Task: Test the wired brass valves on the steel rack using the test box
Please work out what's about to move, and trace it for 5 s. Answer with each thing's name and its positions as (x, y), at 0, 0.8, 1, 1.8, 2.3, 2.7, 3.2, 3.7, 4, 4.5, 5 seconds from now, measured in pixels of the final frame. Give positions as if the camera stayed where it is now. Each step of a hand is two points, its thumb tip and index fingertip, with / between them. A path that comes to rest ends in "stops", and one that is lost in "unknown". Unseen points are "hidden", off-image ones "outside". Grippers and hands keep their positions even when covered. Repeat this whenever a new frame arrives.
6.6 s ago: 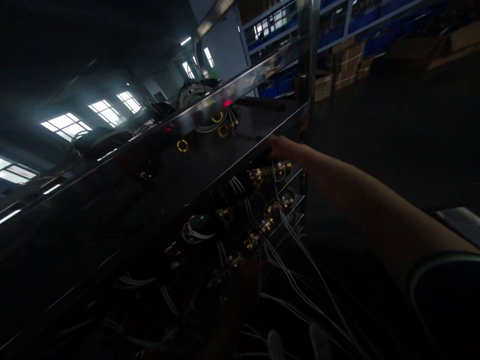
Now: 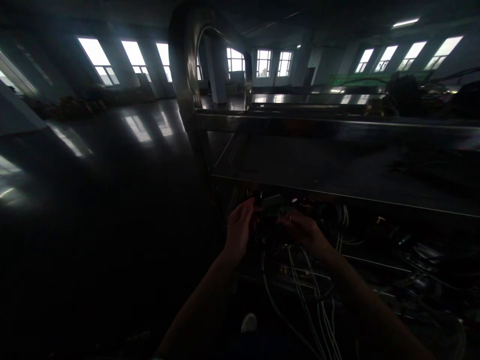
green circuit board with LCD: (271, 205) (287, 220) (287, 223) (288, 220) (288, 218) (289, 219) (283, 215) stops
green circuit board with LCD: hidden hidden hidden hidden hidden hidden hidden hidden hidden (333, 216) (366, 234)
left hand: (253, 201)/(255, 199) (277, 223)/(279, 232) (279, 224)/(280, 234) (281, 223)/(281, 233) (281, 223)/(281, 233) (279, 224)/(281, 232) (298, 256)/(314, 246) (332, 216)/(336, 205) (324, 218)/(328, 206) (338, 225)/(314, 209) (366, 238)/(346, 220)
right hand: (281, 221)/(274, 222) (301, 240)/(309, 215) (301, 233)/(304, 221) (303, 228)/(304, 220) (301, 229)/(305, 220) (305, 232)/(307, 222) (337, 201)/(338, 199) (347, 205)/(345, 205) (339, 190)/(335, 177) (378, 228)/(367, 230) (399, 268)/(400, 240)

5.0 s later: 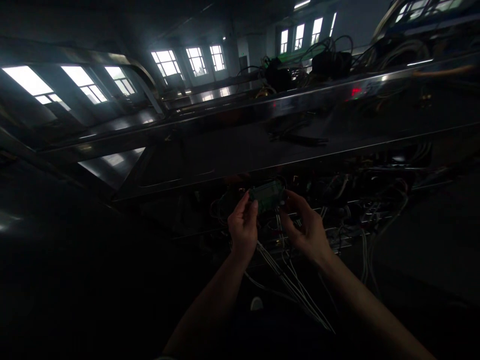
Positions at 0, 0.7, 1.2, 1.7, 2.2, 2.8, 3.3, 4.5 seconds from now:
green circuit board with LCD: (267, 195) (281, 196) (279, 196) (278, 197) (269, 195) (229, 210) stops
green circuit board with LCD: hidden hidden hidden hidden hidden (331, 191) (348, 194) (346, 194)
left hand: (257, 200)/(251, 190) (275, 200)/(266, 183) (276, 201)/(267, 184) (276, 201)/(267, 184) (264, 200)/(251, 183) (318, 205)/(321, 190) (332, 194)/(323, 187) (329, 194)/(325, 186)
right hand: (280, 212)/(282, 191) (291, 210)/(296, 191) (291, 211)/(295, 193) (290, 211)/(295, 193) (313, 207)/(318, 192) (349, 181)/(348, 193) (372, 207)/(369, 206) (364, 204)/(367, 200)

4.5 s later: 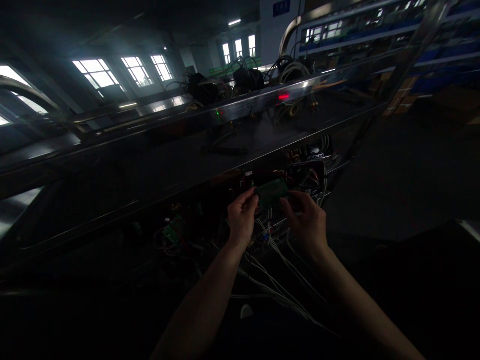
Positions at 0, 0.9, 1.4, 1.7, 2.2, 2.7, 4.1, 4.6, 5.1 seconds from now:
green circuit board with LCD: hidden hidden hidden hidden (304, 171) (321, 169) (322, 176) (317, 175) (318, 175)
left hand: (258, 195)/(256, 187) (258, 194)/(255, 187) (278, 220)/(282, 200) (297, 179)/(296, 169) (293, 177)/(293, 176) (311, 179)/(295, 169) (306, 169)/(309, 167) stops
right hand: (282, 199)/(287, 193) (297, 196)/(291, 201) unknown

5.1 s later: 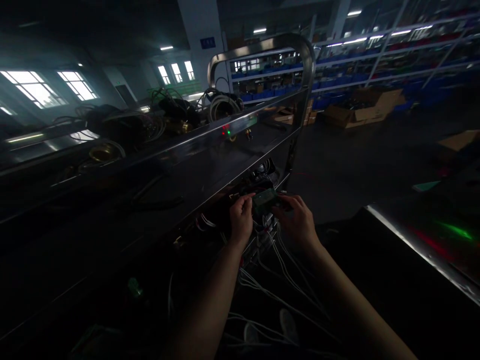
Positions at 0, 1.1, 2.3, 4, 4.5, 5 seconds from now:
green circuit board with LCD: hidden hidden (279, 165) (269, 168) stops
left hand: (250, 197)/(256, 194) (255, 175)/(254, 169) (272, 164)/(269, 163) (274, 187)/(267, 173) (290, 223)/(293, 214) (276, 205)/(277, 205)

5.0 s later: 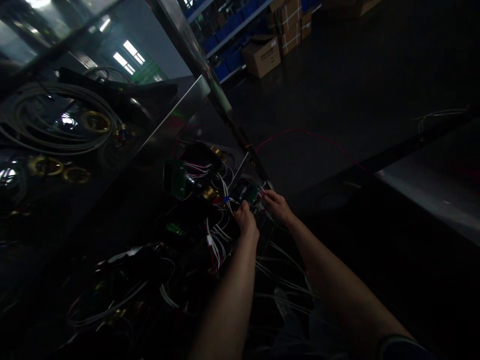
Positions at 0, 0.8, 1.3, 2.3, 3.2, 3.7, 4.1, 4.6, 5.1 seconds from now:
left hand: (243, 200)/(247, 198) (248, 197)/(245, 191) (247, 197)/(245, 191) (247, 198)/(245, 191) (275, 247)/(273, 228) (206, 256)/(206, 249) unknown
right hand: (263, 195)/(258, 194) (261, 186)/(261, 181) (261, 187)/(261, 181) (260, 189)/(262, 182) (255, 187)/(258, 175) (235, 256)/(233, 259) (212, 267)/(206, 250) (208, 237)/(207, 232) (221, 255)/(216, 248)

